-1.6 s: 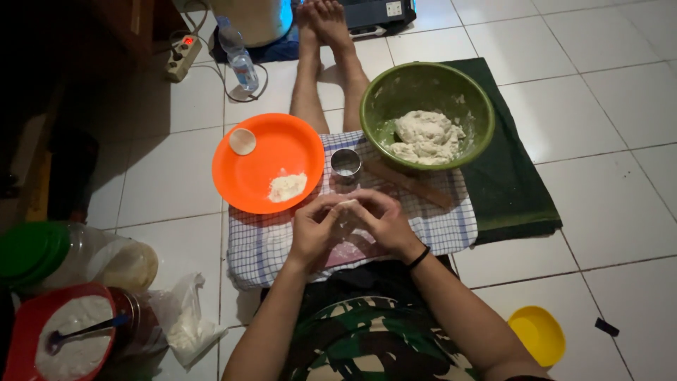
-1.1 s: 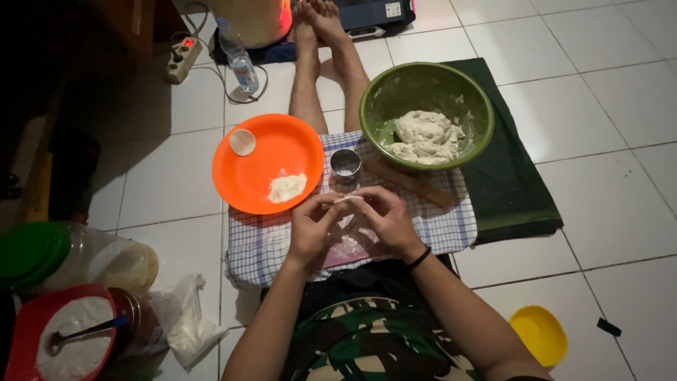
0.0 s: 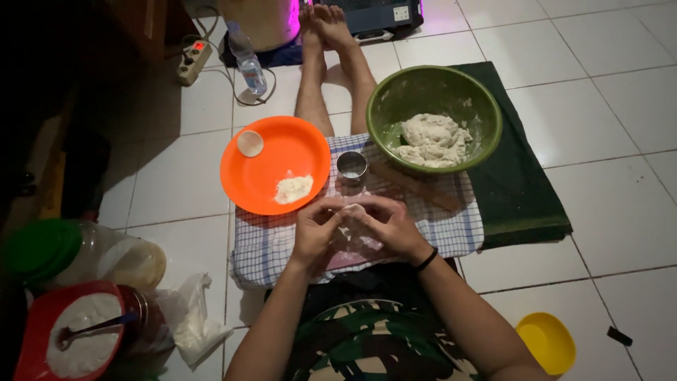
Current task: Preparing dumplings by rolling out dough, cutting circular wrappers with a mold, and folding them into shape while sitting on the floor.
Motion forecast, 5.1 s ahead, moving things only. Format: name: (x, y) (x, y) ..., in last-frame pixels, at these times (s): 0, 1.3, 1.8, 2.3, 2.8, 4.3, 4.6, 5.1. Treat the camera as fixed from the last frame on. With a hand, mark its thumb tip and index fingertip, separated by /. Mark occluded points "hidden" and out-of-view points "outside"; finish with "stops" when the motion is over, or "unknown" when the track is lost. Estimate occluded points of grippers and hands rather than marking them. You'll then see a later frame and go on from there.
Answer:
right hand: (349, 214)/(347, 206) (359, 207)/(359, 200) (350, 217)/(350, 204) (354, 211)/(354, 202) (354, 212)/(352, 205) (354, 215)/(354, 204) (353, 215)/(354, 211) (350, 214)/(351, 197)

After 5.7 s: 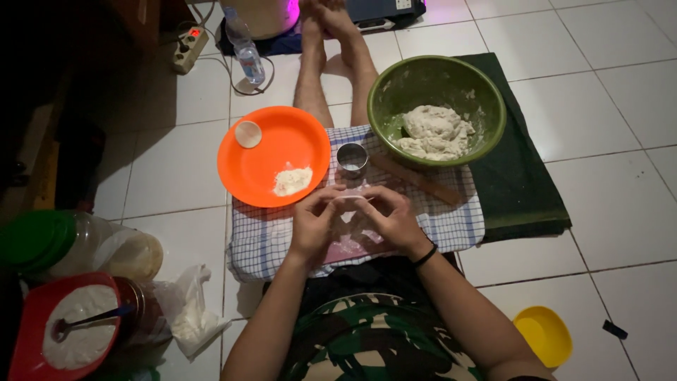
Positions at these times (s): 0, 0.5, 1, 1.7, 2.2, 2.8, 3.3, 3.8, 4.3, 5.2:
left hand: (343, 199)/(344, 197) (356, 208)/(350, 194) (344, 197)/(345, 196) (351, 204)/(350, 199) (344, 201)/(346, 196) (349, 201)/(348, 197) (353, 206)/(352, 194) (351, 206)/(351, 197) (345, 201)/(345, 197) (355, 209)/(351, 200)
right hand: (357, 204)/(357, 197) (355, 203)/(356, 200) (349, 209)/(348, 200) (350, 208)/(351, 199) (353, 210)/(350, 188) (354, 209)/(355, 187) (358, 206)/(358, 200) (357, 208)/(356, 202) (349, 215)/(350, 190) (354, 209)/(354, 198)

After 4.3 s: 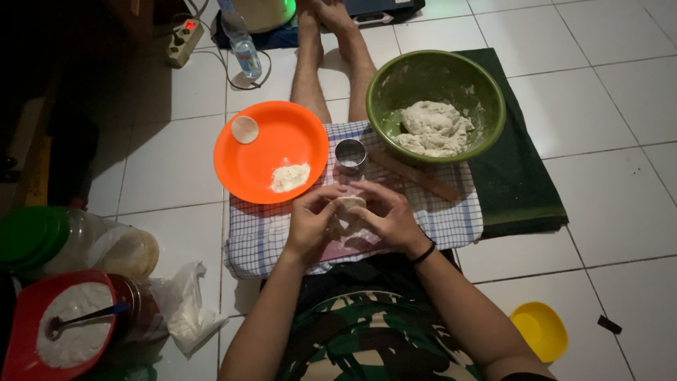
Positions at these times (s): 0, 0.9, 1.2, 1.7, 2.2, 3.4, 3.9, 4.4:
left hand: (344, 198)/(344, 193) (354, 206)/(350, 196) (351, 202)/(346, 194) (352, 208)/(348, 197) (357, 206)/(353, 192) (345, 199)/(342, 192) (350, 201)/(346, 191) (359, 210)/(353, 187)
right hand: (348, 211)/(349, 186) (353, 206)/(354, 194) (355, 200)/(358, 189) (356, 202)/(358, 199) (354, 201)/(356, 194) (347, 210)/(345, 193) (348, 205)/(347, 189) (353, 201)/(354, 195)

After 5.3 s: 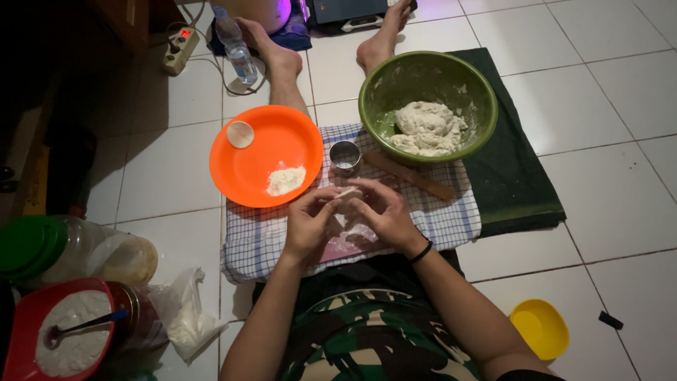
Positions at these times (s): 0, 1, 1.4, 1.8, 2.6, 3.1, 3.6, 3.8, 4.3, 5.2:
right hand: (345, 202)/(342, 185) (353, 200)/(352, 192) (347, 206)/(346, 196) (347, 203)/(346, 191) (344, 207)/(342, 192) (351, 203)/(351, 198) (348, 204)/(348, 198) (354, 202)/(352, 194) (355, 199)/(353, 193) (347, 203)/(347, 191)

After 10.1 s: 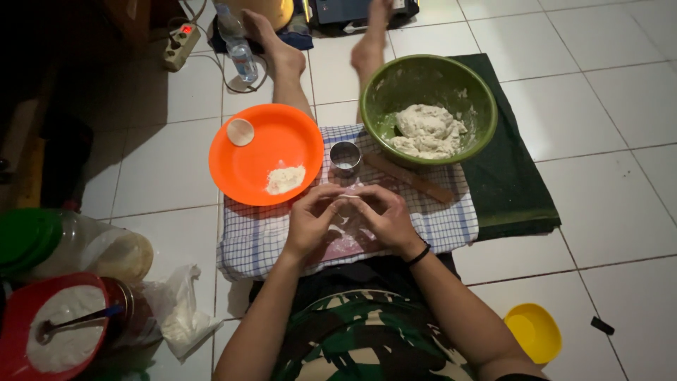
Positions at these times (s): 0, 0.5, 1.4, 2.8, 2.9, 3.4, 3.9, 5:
small flattened dough piece: (348, 200) (349, 194) (347, 193) (349, 193) (350, 197) (344, 214) hidden (348, 216)
left hand: (349, 203)/(347, 190) (348, 202)/(346, 181) (346, 196)/(341, 177) (344, 196)/(339, 178) (341, 195)/(337, 179) (341, 194)/(340, 185) stops
right hand: (348, 202)/(347, 195) (351, 198)/(352, 191) (352, 197)/(351, 189) (357, 194)/(356, 188) (359, 196)/(358, 189) (348, 225)/(340, 207) (343, 247)/(335, 205) (350, 204)/(355, 197)

